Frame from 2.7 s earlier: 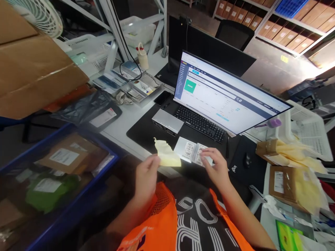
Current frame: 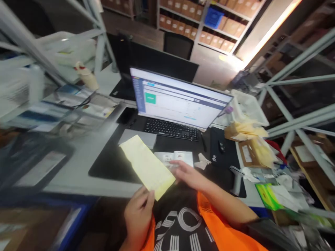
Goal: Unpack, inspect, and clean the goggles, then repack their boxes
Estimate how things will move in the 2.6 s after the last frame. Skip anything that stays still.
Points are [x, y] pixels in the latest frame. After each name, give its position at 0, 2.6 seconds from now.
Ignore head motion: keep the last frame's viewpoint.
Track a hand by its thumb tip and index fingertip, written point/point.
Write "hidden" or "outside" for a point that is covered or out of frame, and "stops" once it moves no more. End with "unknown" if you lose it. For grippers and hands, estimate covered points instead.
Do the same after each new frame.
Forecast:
flat yellow sheet: [147, 167] [266, 177]
pink box with white label: [165, 159] [197, 183]
pink box with white label: [184, 158] [229, 220]
right hand: [173, 174]/[169, 165] outside/[231, 225]

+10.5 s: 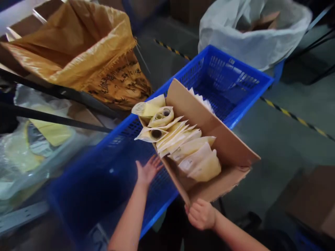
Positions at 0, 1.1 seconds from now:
right hand: [188, 212]/[192, 218] [193, 195]/[189, 198]

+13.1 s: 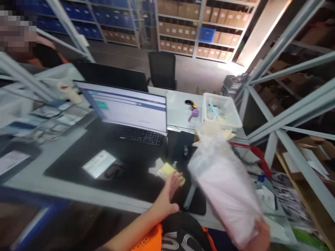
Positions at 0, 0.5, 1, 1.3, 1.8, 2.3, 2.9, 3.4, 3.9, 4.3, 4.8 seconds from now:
rolled yellow sheet: [172, 172] [171, 176] [170, 180] stops
translucent plastic bag: hidden [152, 206] [83, 242] [113, 219] [126, 199] [127, 192] [141, 180] [142, 156] [206, 156] [205, 162] [205, 162]
pink box with plain white end: hidden [153, 206] [85, 238] [111, 216] [126, 203] [125, 191] [140, 176] [134, 177] stops
left hand: [174, 210]/[177, 174] outside/[131, 202] outside outside/[99, 237] [111, 204]/[128, 209] [109, 193]/[126, 195] [140, 179]/[142, 175] [155, 176]/[155, 170] [122, 186]/[127, 183] [111, 188]/[115, 184] [105, 175]/[90, 155]

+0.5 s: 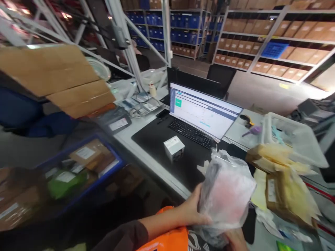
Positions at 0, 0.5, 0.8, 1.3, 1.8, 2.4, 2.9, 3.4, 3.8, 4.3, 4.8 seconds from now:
translucent plastic bag: [226, 194] [172, 192] [185, 188] [191, 179] [198, 173] [208, 169] [209, 150] [265, 177] [262, 183] stops
pink box with plain white end: [229, 194] [173, 190] [184, 185] [191, 182] [196, 172] [207, 166] [202, 164] stops
left hand: [212, 226]/[207, 182] [150, 228]/[166, 210] [168, 213]/[182, 195] [187, 176]/[195, 187] [188, 167]/[193, 175] [207, 168]/[207, 165] [225, 171]/[222, 166] [200, 166]/[201, 166] [192, 164]/[193, 162] [177, 153]/[170, 135] [165, 140]/[159, 135]

